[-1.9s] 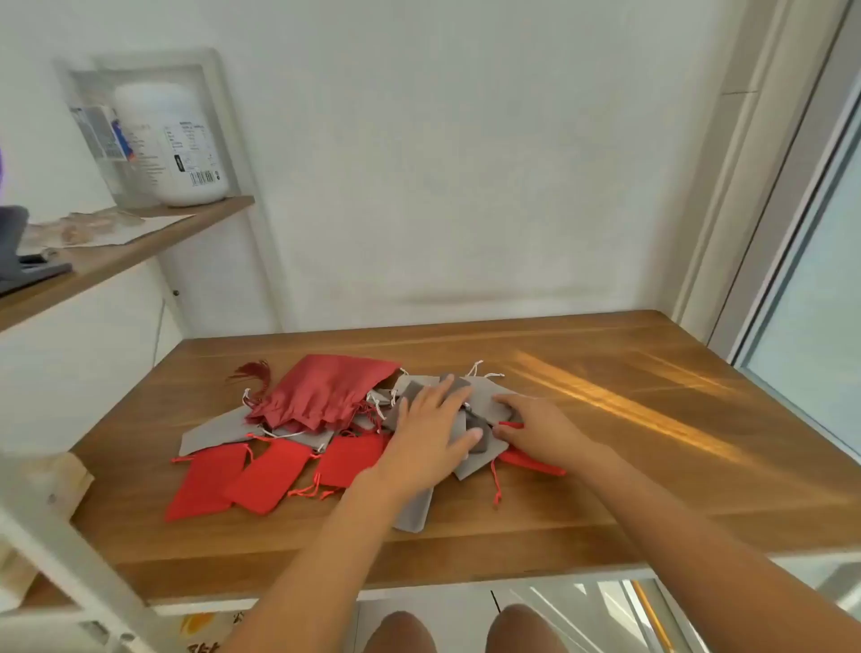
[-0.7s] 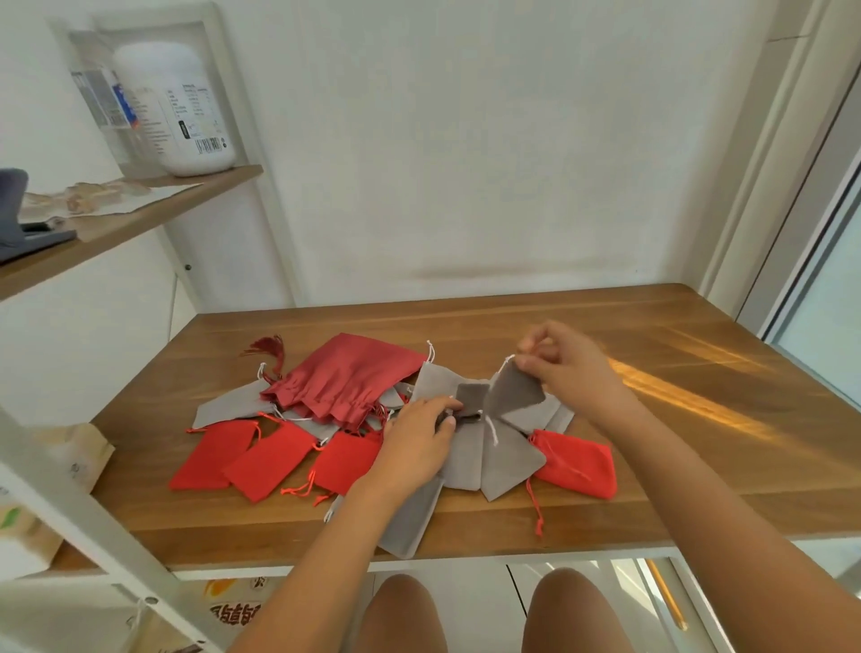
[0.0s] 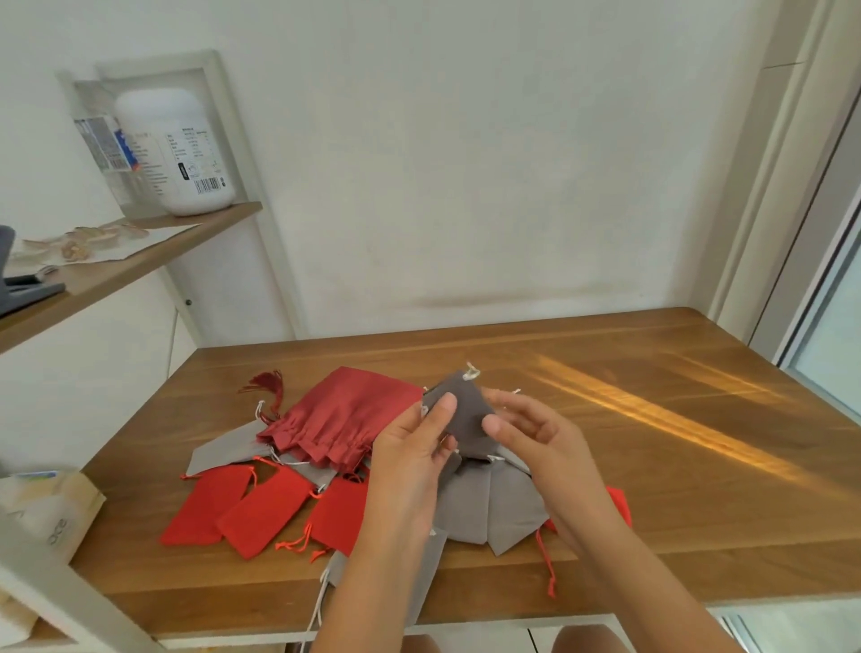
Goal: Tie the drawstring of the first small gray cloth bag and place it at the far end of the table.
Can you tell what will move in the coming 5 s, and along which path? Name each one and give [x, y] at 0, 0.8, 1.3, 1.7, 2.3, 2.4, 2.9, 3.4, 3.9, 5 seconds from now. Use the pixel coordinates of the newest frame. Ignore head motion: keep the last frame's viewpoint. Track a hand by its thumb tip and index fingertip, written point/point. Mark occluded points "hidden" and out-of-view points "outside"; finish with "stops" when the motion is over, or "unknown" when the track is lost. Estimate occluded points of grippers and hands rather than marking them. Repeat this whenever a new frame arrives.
small dark gray drawstring bag: [461, 415] [474, 389] [473, 387] [459, 411] [455, 400] [454, 391] [466, 384] [444, 376] [438, 381] [444, 410]
left hand: [456, 399]/[466, 394] [436, 401]/[441, 410] [411, 399]/[425, 420] [438, 412]/[443, 413] [459, 381]/[462, 389] [460, 375]/[463, 379] [455, 358]/[453, 369] [440, 361]/[450, 368] [430, 362]/[436, 366] [431, 390]/[435, 384]
right hand: [487, 418]/[482, 395] [524, 361]/[509, 358] [512, 387]/[492, 387] [481, 416]/[462, 422] [458, 368]/[440, 367] [457, 361]/[440, 358] [446, 348]/[439, 342] [449, 384]/[448, 375] [448, 377]/[440, 365] [434, 392]/[437, 389]

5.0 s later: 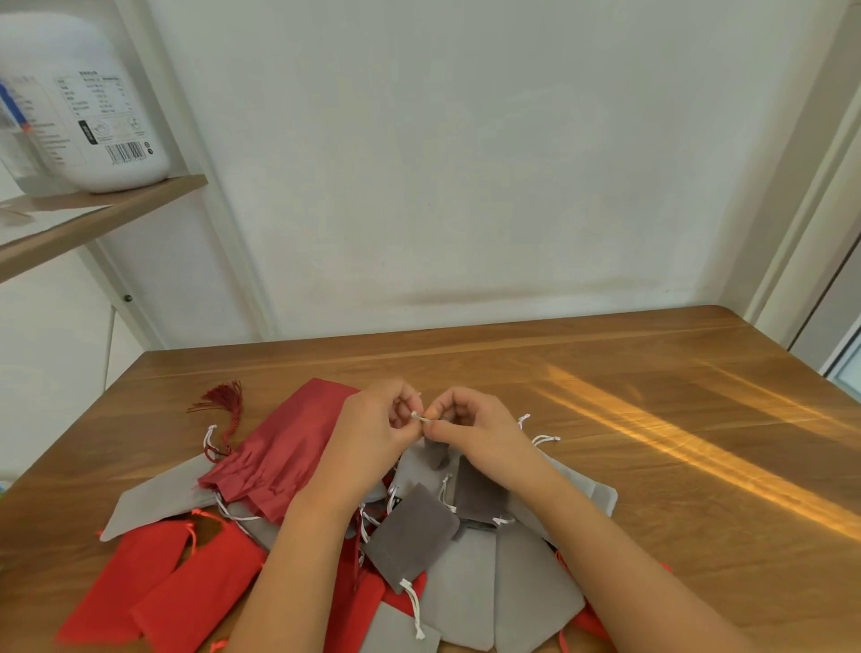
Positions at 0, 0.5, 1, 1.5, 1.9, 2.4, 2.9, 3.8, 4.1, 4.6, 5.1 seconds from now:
small dark gray drawstring bag: [436, 451] [446, 439] [483, 413] [442, 404] [447, 437] [454, 430] [451, 413] [449, 441] [444, 439] [434, 464] [440, 437]
left hand: [420, 423]/[425, 418] [435, 411]/[431, 410] [445, 406]/[441, 410] [429, 385]/[424, 394] [432, 393]/[434, 414] [440, 393]/[443, 413] [436, 397]/[448, 412] [461, 424]/[462, 409] [449, 397]/[465, 404] [444, 402]/[443, 433] [419, 399]/[430, 389]
right hand: [424, 427]/[427, 425] [434, 389]/[419, 396] [493, 356]/[478, 360] [473, 365]/[457, 368] [441, 394]/[430, 385] [435, 394]/[423, 391] [447, 395]/[443, 394] [449, 384]/[449, 382] [455, 380]/[454, 382] [448, 381]/[445, 384] [443, 389]/[438, 392]

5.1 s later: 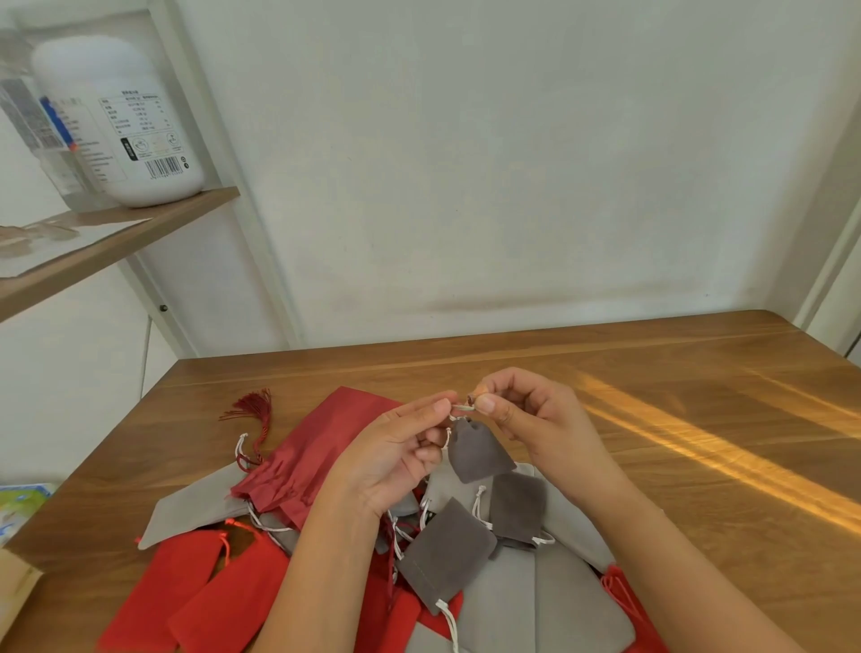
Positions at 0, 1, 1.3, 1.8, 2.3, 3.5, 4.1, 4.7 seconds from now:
small dark gray drawstring bag: [476, 451] [479, 448] [480, 454] [477, 460] [483, 444] [408, 370] [379, 351] [358, 354]
left hand: [452, 411]/[464, 400] [462, 415]/[472, 401] [466, 415]/[476, 406] [474, 420]/[483, 416] [471, 413]/[474, 415] [396, 364]/[396, 360] [365, 354]/[362, 349] [339, 357]/[333, 363]
right hand: [479, 401]/[473, 404] [469, 422]/[463, 414] [467, 418]/[469, 412] [478, 423]/[517, 407] [494, 417]/[523, 403] [465, 369]/[465, 364] [461, 408]/[474, 367] [459, 410]/[473, 369]

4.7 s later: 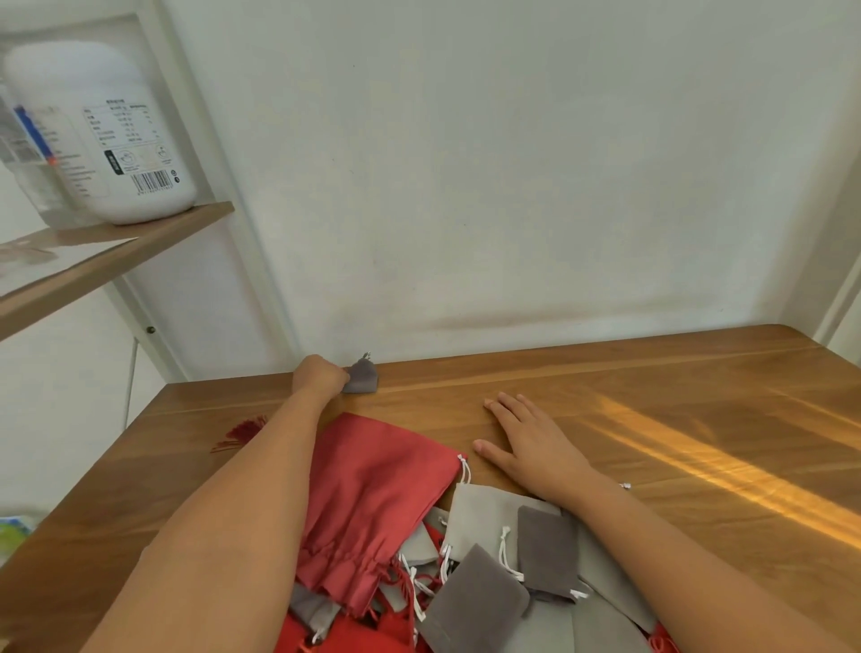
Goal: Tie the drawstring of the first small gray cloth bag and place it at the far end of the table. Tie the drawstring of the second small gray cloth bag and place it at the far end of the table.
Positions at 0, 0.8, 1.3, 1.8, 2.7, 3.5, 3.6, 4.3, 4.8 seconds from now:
small dark gray drawstring bag: [474, 602] [477, 593] [496, 393] [459, 430] [458, 400] [442, 469] [448, 482] [471, 487] [483, 507]
left hand: [340, 380]/[335, 386] [368, 504]/[340, 498] [412, 409]/[433, 433] [425, 401]/[450, 412] [395, 402]/[406, 400] [440, 419]/[460, 422] [452, 436]/[468, 447] [479, 448]/[481, 487] [479, 462]/[490, 491]
right hand: [473, 439]/[485, 392] [480, 620]/[431, 587] [502, 391]/[495, 377] [467, 435]/[462, 423] [513, 404]/[489, 404] [480, 436]/[465, 416] [479, 443]/[463, 422] [473, 452]/[459, 440] [468, 464]/[465, 453]

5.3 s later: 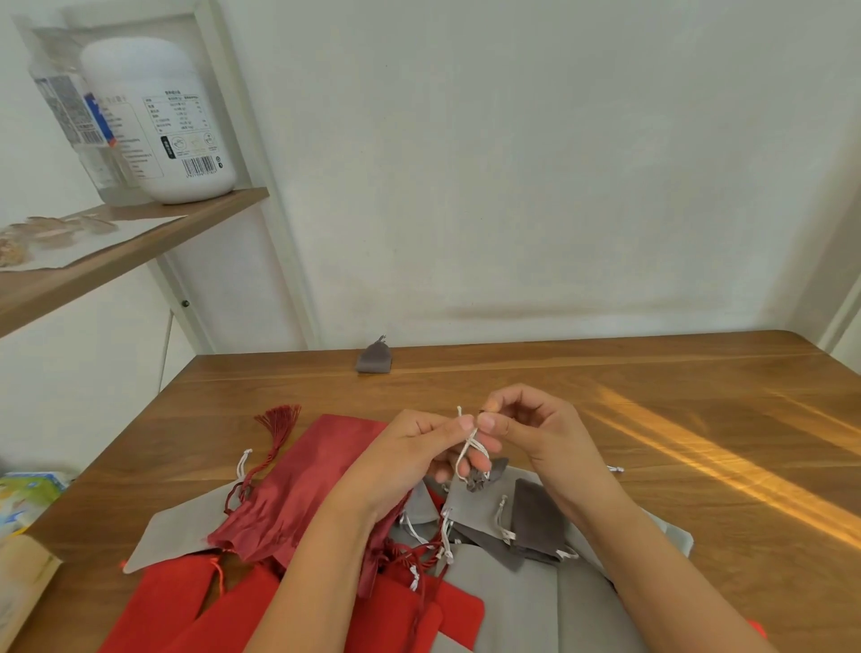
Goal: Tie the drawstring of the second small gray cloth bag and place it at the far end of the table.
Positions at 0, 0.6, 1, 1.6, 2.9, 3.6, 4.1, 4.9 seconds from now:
small dark gray drawstring bag: [487, 473] [476, 439] [469, 418] [485, 421] [481, 376] [474, 464] [486, 494] [491, 467]
left hand: [478, 418]/[501, 445] [468, 441]/[473, 428] [477, 456]/[452, 435] [468, 418]/[472, 412] [479, 426]/[472, 446] [463, 405]/[470, 387] [472, 448]/[485, 459] [470, 424]/[470, 432]
right hand: [481, 423]/[486, 418] [467, 456]/[466, 429] [475, 461]/[478, 421] [473, 422]/[476, 410] [544, 375]/[531, 382] [494, 399]/[476, 397] [468, 426]/[455, 417] [474, 430]/[470, 421]

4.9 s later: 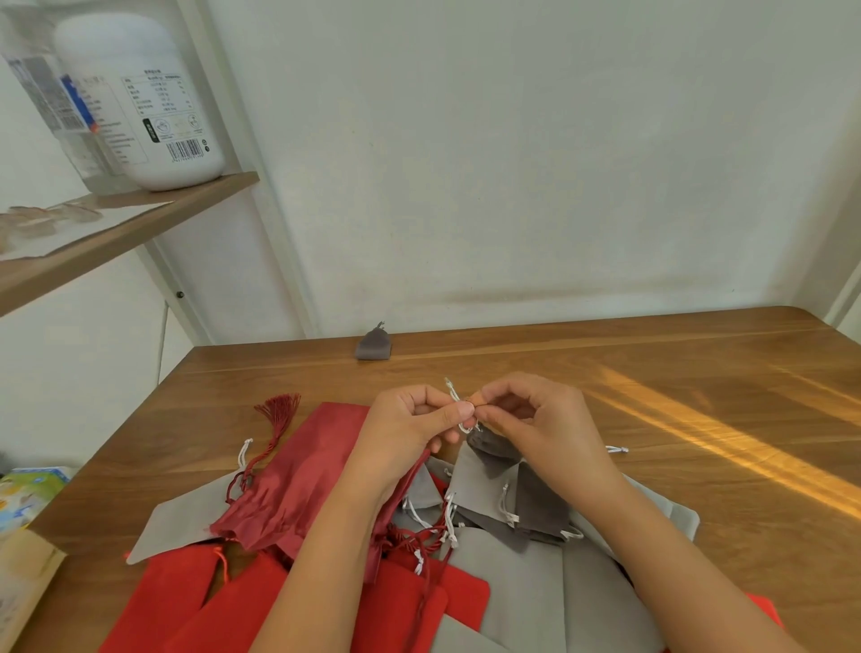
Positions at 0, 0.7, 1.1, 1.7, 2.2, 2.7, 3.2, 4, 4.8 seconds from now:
small dark gray drawstring bag: [494, 450] [482, 446] [477, 443] [479, 435] [481, 440] [477, 440] [471, 409] [507, 428] [378, 348]
left hand: [472, 408]/[471, 416] [465, 394]/[464, 395] [458, 387]/[462, 389] [473, 405]/[459, 380] [468, 411]/[478, 410] [475, 406]/[480, 395] [452, 404]/[454, 406] [487, 414]/[487, 417] [367, 340]/[366, 346]
right hand: [475, 414]/[471, 404] [466, 414]/[473, 403] [469, 414]/[478, 418] [486, 405]/[485, 406] [479, 410]/[516, 404] [489, 398]/[527, 398] [489, 409]/[517, 398] [513, 390]/[516, 392] [473, 397]/[477, 362]

